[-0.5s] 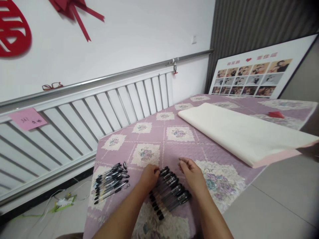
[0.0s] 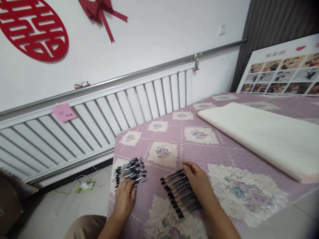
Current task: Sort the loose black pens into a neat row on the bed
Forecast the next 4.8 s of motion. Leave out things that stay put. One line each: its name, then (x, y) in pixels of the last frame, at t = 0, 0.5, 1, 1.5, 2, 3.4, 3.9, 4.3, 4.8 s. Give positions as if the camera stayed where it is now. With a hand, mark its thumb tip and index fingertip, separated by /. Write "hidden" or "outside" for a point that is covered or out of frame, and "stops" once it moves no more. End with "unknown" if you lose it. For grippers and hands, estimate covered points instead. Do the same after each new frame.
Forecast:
black gel pen: (129, 185) (128, 191) (129, 198) (130, 205) (126, 201) stops
small silver pen tip: hidden hidden hidden hidden (142, 187) (139, 196) stops
left hand: (134, 187)/(136, 181) (129, 192)/(131, 187) (132, 197)/(135, 194) (133, 204)/(136, 199) (129, 201)/(133, 198) stops
right hand: (184, 166)/(182, 163) (146, 182)/(142, 181) (149, 182)/(146, 184) (151, 182)/(148, 185) (143, 188)/(142, 190) (141, 197)/(139, 198) stops

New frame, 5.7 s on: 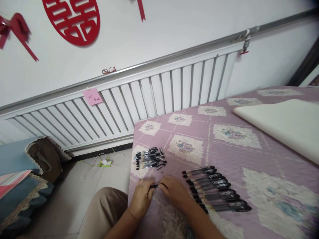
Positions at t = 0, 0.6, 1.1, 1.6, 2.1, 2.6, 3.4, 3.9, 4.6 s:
black gel pen: (149, 187) (149, 187) (149, 187) (152, 185) (152, 187) (146, 182) (149, 182) (149, 183) (153, 182)
clear pen cap with black clip: hidden hidden hidden hidden hidden hidden (162, 168) (169, 178) (164, 181)
right hand: (161, 185)/(161, 188) (161, 185)/(161, 187) (161, 186)/(162, 188) (164, 183)/(163, 184) (161, 186)/(160, 186) (164, 174)/(160, 166) (166, 171)/(161, 167) (172, 179)/(167, 176) (169, 182)/(163, 180)

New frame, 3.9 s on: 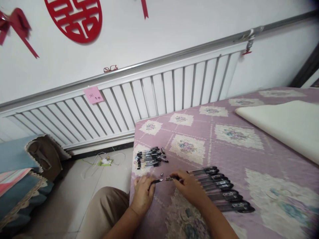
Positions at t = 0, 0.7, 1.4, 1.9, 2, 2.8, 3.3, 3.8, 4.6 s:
black gel pen: (150, 183) (155, 182) (157, 185) (158, 183) (165, 183) (197, 168) stops
black gel pen: (148, 166) (148, 166) (148, 166) (148, 166) (148, 166) (148, 166) (148, 166) (150, 171) (152, 190)
clear pen cap with black clip: (171, 179) (166, 181) (167, 185) (167, 179) (174, 179) (207, 167) stops
small silver pen tip: (162, 175) (162, 175) (162, 175) (162, 175) (162, 175) (162, 175) (162, 175) (165, 177) (170, 182)
left hand: (152, 184)/(157, 181) (155, 187)/(158, 180) (156, 187)/(159, 187) (158, 187)/(162, 188) (165, 186)/(168, 187) (196, 168)/(197, 169) (147, 170)/(149, 167) (148, 172)/(149, 171) (153, 190)/(158, 185)
right hand: (175, 179)/(169, 176) (171, 182)/(166, 180) (171, 185)/(167, 185) (183, 177)/(177, 174) (196, 171)/(191, 169) (237, 168)/(230, 166) (190, 167)/(186, 165) (166, 176)/(160, 176) (171, 183)/(168, 183)

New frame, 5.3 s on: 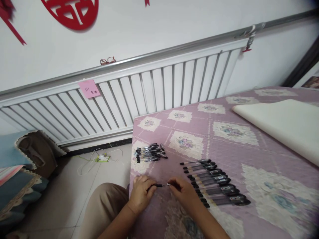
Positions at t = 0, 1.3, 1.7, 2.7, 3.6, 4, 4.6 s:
right hand: (171, 185)/(167, 185) (167, 188)/(162, 185) (166, 188)/(162, 187) (165, 187)/(164, 188) (164, 188)/(162, 185) stops

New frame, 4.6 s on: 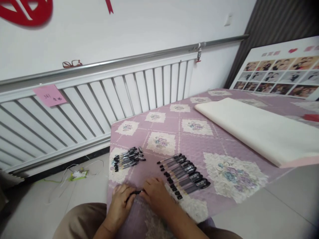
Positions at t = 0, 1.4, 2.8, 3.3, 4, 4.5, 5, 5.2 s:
black gel pen: (130, 194) (133, 194) (137, 189) (132, 194) (131, 196) (154, 177) (173, 159) (173, 159)
clear pen cap with black clip: hidden hidden (150, 183) (140, 192) (139, 193) (165, 173) (180, 157) (180, 156)
left hand: (134, 194)/(137, 191) (133, 165)/(134, 163) (126, 197)/(129, 195) (128, 198)/(130, 197) (128, 200)/(131, 198) (146, 180)/(148, 181) (174, 166)/(175, 164) (174, 168)/(175, 165)
right hand: (141, 193)/(143, 191) (148, 184)/(146, 185) (153, 184)/(149, 182) (144, 193)/(139, 192) (143, 195)/(142, 195) (173, 162)/(170, 160) (196, 154)/(192, 153) (193, 155)/(189, 154)

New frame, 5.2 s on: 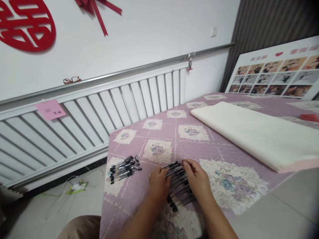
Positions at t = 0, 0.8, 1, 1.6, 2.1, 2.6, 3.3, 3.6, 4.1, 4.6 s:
black gel pen: (122, 178) (122, 184) (122, 184) (122, 181) (121, 183) (121, 183) (121, 183) (121, 183) (122, 188) (122, 201)
small silver pen tip: hidden hidden hidden hidden hidden hidden (133, 186) (135, 182) (138, 179) (137, 184)
left hand: (168, 177)/(170, 173) (125, 183)/(127, 179) (126, 181)/(127, 174) (126, 179)/(127, 175) (130, 172)/(132, 171) (133, 168)/(134, 168) (134, 184)/(134, 187) (125, 187)/(127, 184) (122, 189)/(125, 185) (122, 202)/(126, 198)
right hand: (184, 162)/(181, 161) (151, 177)/(148, 178) (147, 178)/(144, 180) (136, 180)/(135, 182) (138, 179)/(136, 180) (141, 179)/(138, 181) (136, 188)/(133, 189) (138, 184)/(135, 185) (139, 179)/(137, 179) (139, 184)/(136, 183)

